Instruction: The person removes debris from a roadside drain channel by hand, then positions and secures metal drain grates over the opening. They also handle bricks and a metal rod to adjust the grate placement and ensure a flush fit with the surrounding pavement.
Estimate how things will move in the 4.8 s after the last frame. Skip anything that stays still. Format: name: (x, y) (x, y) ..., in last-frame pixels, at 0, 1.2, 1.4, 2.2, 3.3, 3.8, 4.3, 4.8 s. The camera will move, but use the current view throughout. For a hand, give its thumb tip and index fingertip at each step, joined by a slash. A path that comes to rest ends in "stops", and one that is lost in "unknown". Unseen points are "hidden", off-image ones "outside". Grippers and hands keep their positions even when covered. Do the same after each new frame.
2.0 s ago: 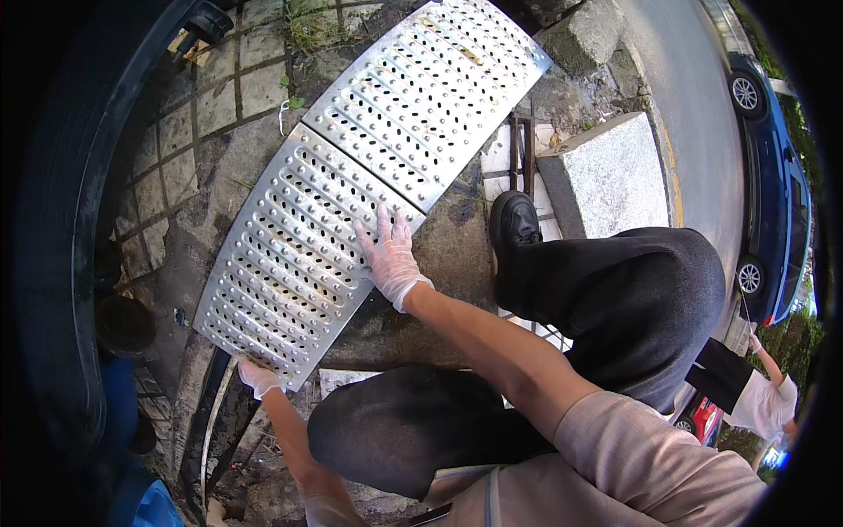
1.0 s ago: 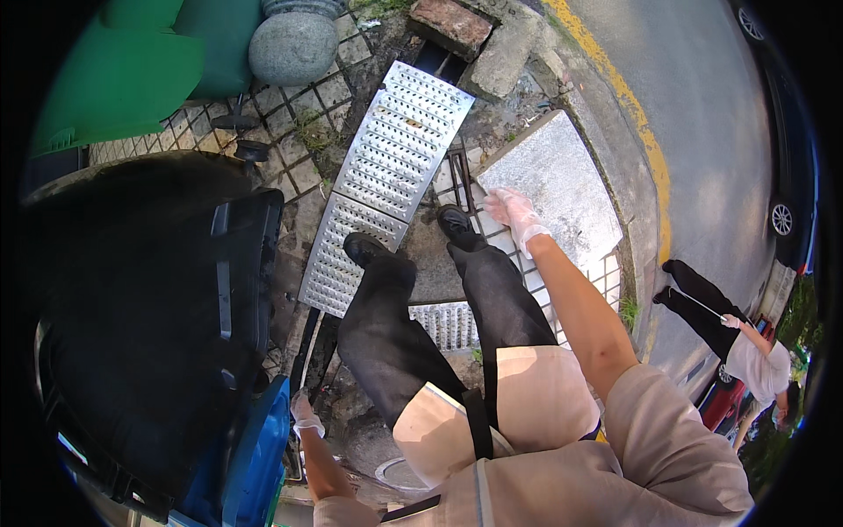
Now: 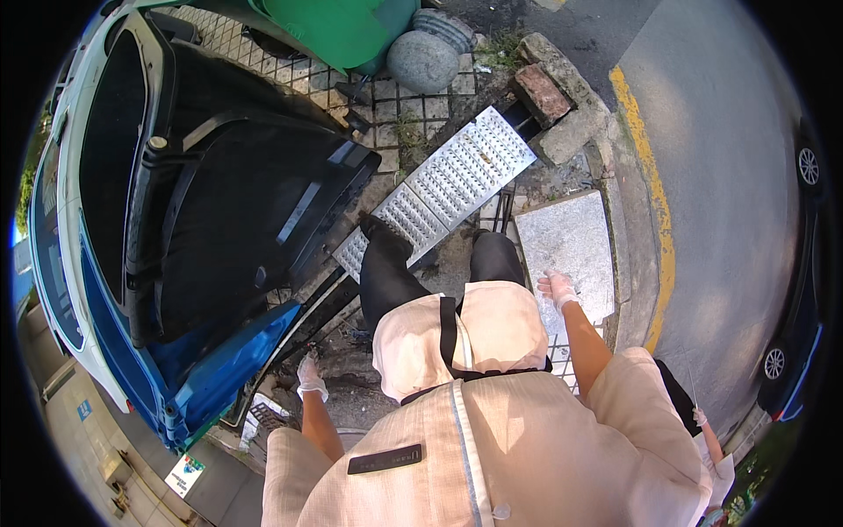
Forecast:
dirty perforated metal drain grate: (433, 327) (433, 327) (433, 327) (433, 327) (425, 326) (414, 346) (451, 389) (482, 397)
left hand: (313, 354)/(316, 353) (490, 443)/(491, 439) (505, 431)/(506, 427) (513, 344)/(515, 341) (483, 344)/(478, 339) (443, 389)/(446, 386) (465, 390)/(470, 393) (497, 392)/(501, 395)
right hand: (544, 271)/(542, 273) (414, 281)/(424, 285) (373, 325)/(386, 325) (387, 303)/(386, 297) (373, 305)/(376, 291) (373, 298)/(378, 286) (371, 326)/(382, 314) (320, 270)/(334, 251)

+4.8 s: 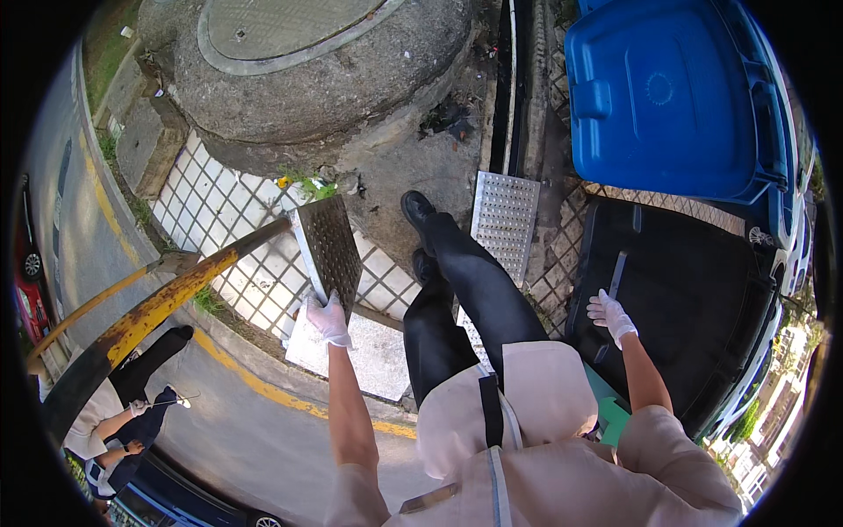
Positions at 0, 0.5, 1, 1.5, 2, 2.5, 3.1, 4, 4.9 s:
dirty perforated metal drain grate: (331, 253) (350, 200) (507, 68) (595, 55) (555, 84) (529, 109) (524, 110) (516, 110) (513, 111)
left hand: (336, 289)/(325, 287) (345, 250)/(334, 236) (471, 107)/(462, 101) (551, 38)/(548, 30) (544, 52)/(544, 55) (518, 42)/(515, 45) (509, 41)/(516, 47) (518, 48)/(526, 50) (520, 42)/(518, 42)
right hand: (602, 287)/(591, 298) (585, 304)/(579, 309) (559, 228)/(544, 230) (527, 126)/(496, 117) (510, 104)/(498, 97) (504, 108)/(500, 115) (493, 97)/(488, 109) (489, 120)/(483, 125) (480, 110)/(474, 110)

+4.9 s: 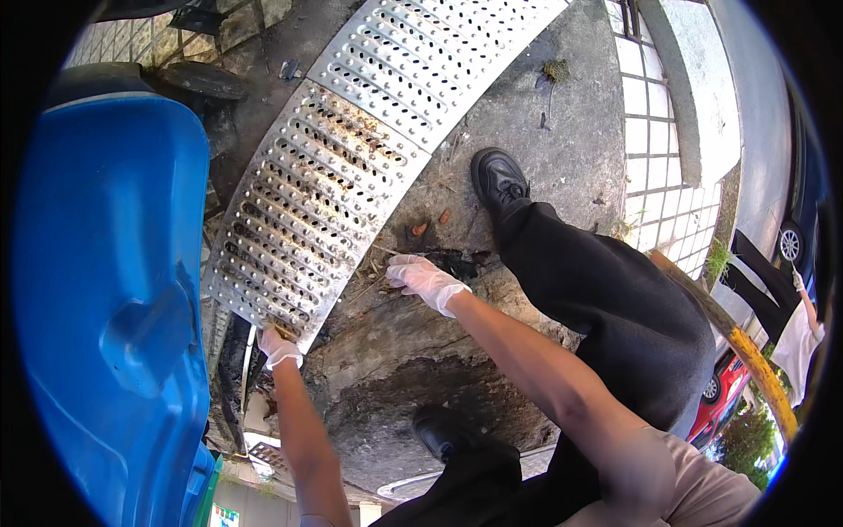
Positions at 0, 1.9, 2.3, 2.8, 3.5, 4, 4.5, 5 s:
dirty perforated metal drain grate: (311, 211) (322, 193) stops
left hand: (265, 319)/(266, 317) (407, 267)/(405, 274) (410, 266)/(406, 272) (397, 279)/(398, 283) (402, 297)/(405, 297) (530, 312)/(520, 294) unknown
right hand: (388, 271)/(390, 264) (480, 267)/(476, 246) (468, 283)/(456, 252) (436, 292)/(437, 265) (460, 237)/(451, 227) (753, 199)/(726, 200) (752, 325)/(733, 325) (740, 370)/(725, 367)

